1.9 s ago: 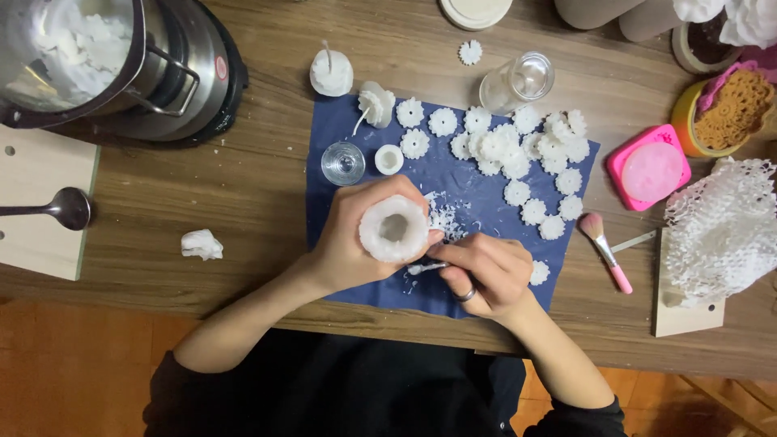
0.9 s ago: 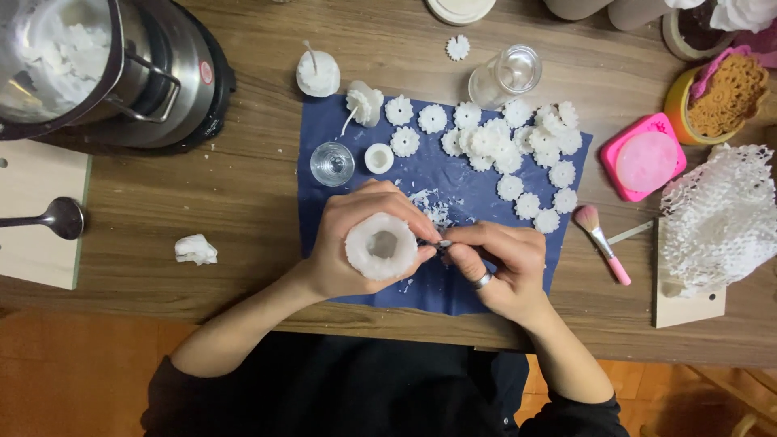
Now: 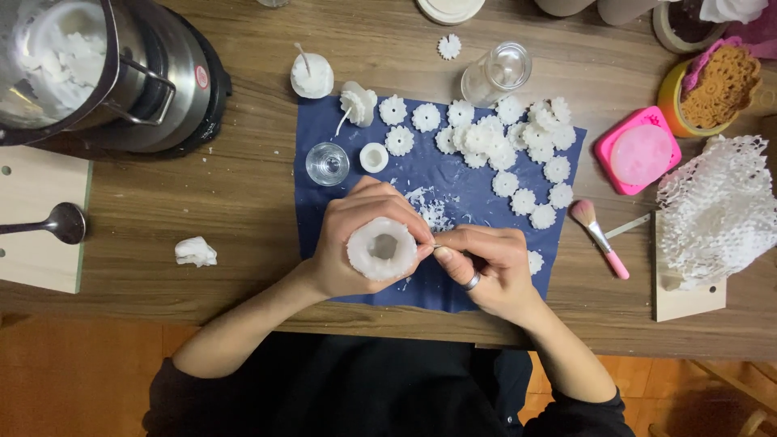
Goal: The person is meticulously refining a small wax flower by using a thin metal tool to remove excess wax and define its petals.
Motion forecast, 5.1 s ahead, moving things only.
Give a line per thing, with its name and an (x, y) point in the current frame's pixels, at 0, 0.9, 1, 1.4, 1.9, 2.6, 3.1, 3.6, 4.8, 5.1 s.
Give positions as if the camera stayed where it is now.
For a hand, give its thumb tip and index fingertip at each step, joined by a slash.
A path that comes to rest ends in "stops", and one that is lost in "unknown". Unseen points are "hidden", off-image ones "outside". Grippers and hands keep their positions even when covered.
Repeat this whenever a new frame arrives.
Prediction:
flared white wax flower cup: (381, 249) (398, 209) (402, 210) (392, 197) stops
thin metal sculpting tool: (439, 246) (464, 213) (463, 210) (454, 216) (455, 234) (430, 280) (430, 263) (455, 230) (442, 254) (442, 257)
left hand: (429, 246)/(429, 247) (419, 204)/(425, 162) (424, 206)/(426, 171) (430, 222)/(422, 180) (423, 222)/(419, 228) (431, 277)/(437, 280) (425, 258)/(426, 253) (413, 217)/(422, 215) (421, 244)/(431, 241) (420, 249)/(428, 248)
right hand: (439, 243)/(423, 250) (461, 214)/(461, 220) (464, 209)/(454, 216) (466, 219)/(446, 213) (446, 237)/(439, 240) (444, 273)/(429, 317) (447, 271)/(425, 285) (456, 237)/(452, 236) (451, 252)/(451, 294) (453, 253)/(452, 295)

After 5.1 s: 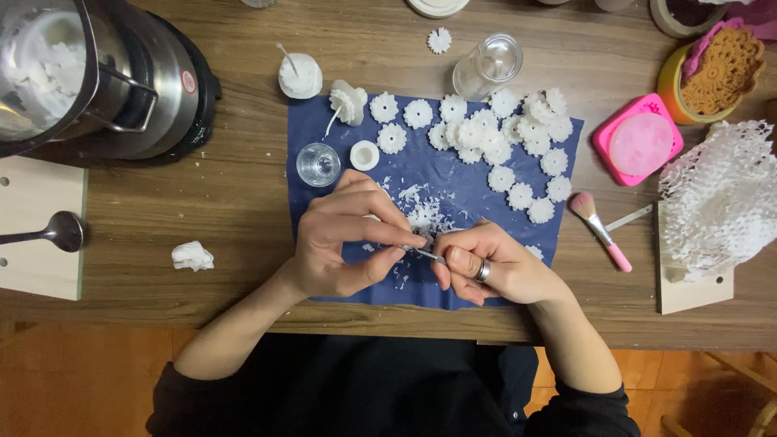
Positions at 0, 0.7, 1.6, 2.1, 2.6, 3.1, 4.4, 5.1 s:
thin metal sculpting tool: (432, 256) (426, 257) (416, 258) (422, 252) (417, 253) (425, 242) (416, 243) (414, 240)
left hand: (408, 249)/(417, 248) (406, 251)/(411, 254) (399, 244)/(401, 251) (406, 242)/(415, 242) (401, 242)/(408, 246) (416, 252)/(423, 230) (397, 230)/(416, 238) (392, 223)/(413, 233)
right hand: (444, 252)/(446, 294) (436, 254)/(435, 294) (426, 256)/(431, 298) (436, 252)/(440, 297) (425, 251)/(424, 289) (439, 245)/(427, 268) (419, 248)/(406, 250) (415, 247)/(404, 248)

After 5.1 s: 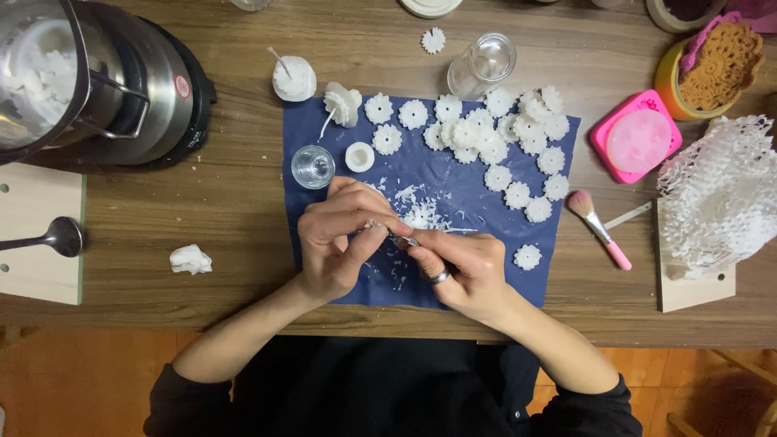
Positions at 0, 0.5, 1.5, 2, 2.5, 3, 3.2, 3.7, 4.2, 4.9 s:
thin metal sculpting tool: (409, 240) (412, 236) (413, 238) (410, 241) (412, 236) (408, 242) (410, 242) (494, 222) (512, 206) (531, 189)
left hand: (386, 224)/(408, 233) (392, 229)/(418, 225) (398, 230)/(416, 230) (389, 230)/(411, 238) (395, 227)/(416, 223) (383, 224)/(412, 232) (388, 234)/(412, 227) (408, 241)/(427, 247) (432, 240)/(442, 238) (391, 213)/(395, 220)
right hand: (411, 247)/(400, 248) (416, 244)/(405, 255) (416, 246)/(406, 253) (413, 246)/(407, 244) (418, 244)/(410, 244) (412, 247)/(404, 241) (416, 249)/(403, 245) (512, 199)/(488, 203) (541, 187)/(529, 180) (564, 176)/(537, 175)

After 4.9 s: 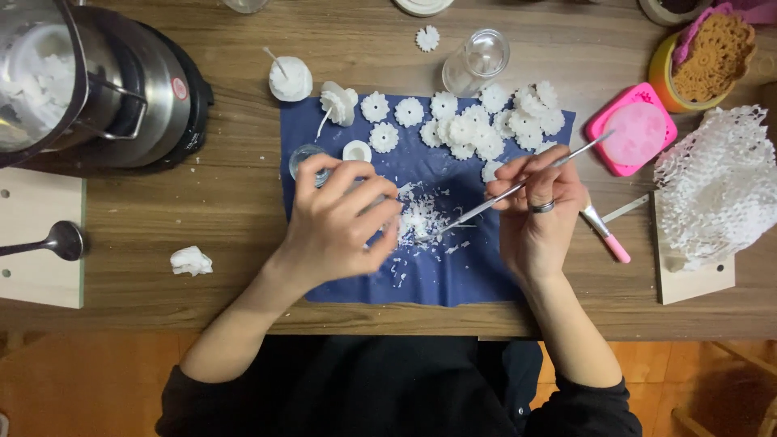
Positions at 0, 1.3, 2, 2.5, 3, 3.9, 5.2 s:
flared white wax flower cup: hidden (365, 215) (373, 229) (370, 236) (372, 242) (376, 247) (367, 262)
thin metal sculpting tool: (526, 182) (447, 223) (423, 255) (426, 258) (422, 265) (415, 274) (415, 273)
left hand: (387, 209)/(391, 216) (418, 242)/(399, 189) (408, 259)/(402, 212) (426, 283)/(396, 224) (429, 277)/(400, 233) (429, 289)/(404, 244) (431, 289)/(396, 262)
right hand: (558, 168)/(532, 169) (443, 229)/(441, 218) (427, 257)/(416, 256) (425, 260)/(421, 259) (423, 268)/(413, 260) (420, 273)/(413, 265) (417, 273)/(407, 266)

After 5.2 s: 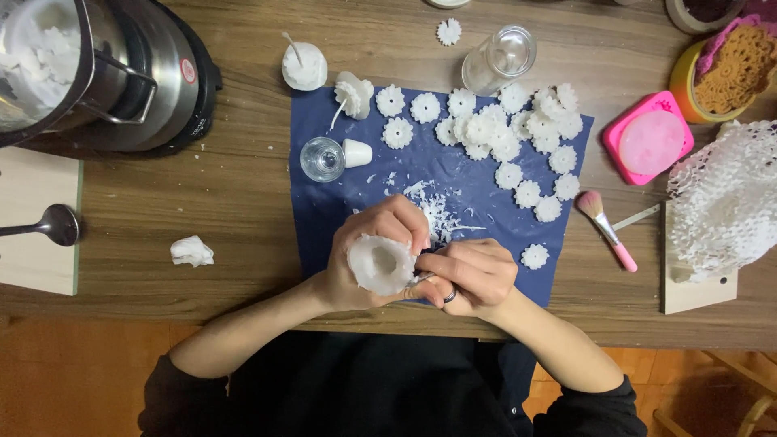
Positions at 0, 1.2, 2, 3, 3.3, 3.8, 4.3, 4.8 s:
flared white wax flower cup: (381, 263) (383, 263) (381, 269) (386, 263) (390, 246) (384, 259) (381, 266) (387, 250)
thin metal sculpting tool: (426, 276) (425, 278) (425, 279) (428, 269) (429, 265) (429, 267) (436, 260) (444, 252)
left hand: (444, 293)/(410, 265) (440, 304)/(410, 266) (447, 299)/(413, 276) (450, 293)/(421, 265) (446, 291)/(412, 233) (442, 290)/(435, 265) (443, 283)/(429, 275) (444, 278)/(401, 219)
right hand: (428, 276)/(417, 267) (426, 277)/(416, 271) (427, 276)/(418, 269) (430, 270)/(421, 267) (431, 269)/(422, 263) (430, 266)/(423, 263) (428, 266)/(423, 263) (438, 252)/(431, 253)

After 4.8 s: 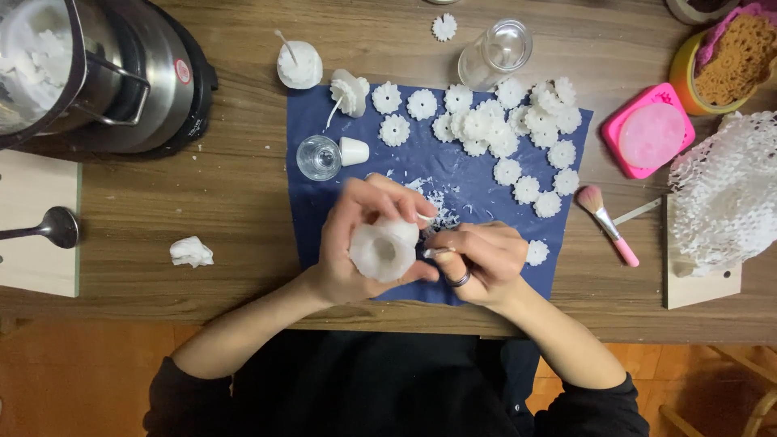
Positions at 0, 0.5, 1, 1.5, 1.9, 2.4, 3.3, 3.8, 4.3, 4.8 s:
flared white wax flower cup: (384, 249) (385, 255) (413, 244) (411, 254) (407, 256) (415, 262) (412, 258) (412, 261) (414, 265) (398, 253)
thin metal sculpting tool: (442, 250) (431, 268) (449, 264) (452, 268) (453, 269) (468, 264) (460, 270) (461, 272) (461, 268) (460, 259)
left hand: (441, 276)/(397, 217) (429, 328)/(420, 253) (422, 264)/(441, 260) (424, 267)/(433, 271) (426, 268)/(431, 279) (436, 275)/(435, 284) (429, 272)/(436, 284) (434, 278)/(434, 288) (437, 284)/(433, 289) (421, 251)/(434, 258)
right hand: (436, 250)/(429, 251) (429, 268)/(421, 265) (447, 269)/(445, 254) (448, 274)/(454, 262) (446, 274)/(456, 262) (462, 266)/(462, 257) (454, 275)/(463, 261) (457, 278)/(466, 264) (457, 274)/(468, 264) (456, 266)/(456, 260)

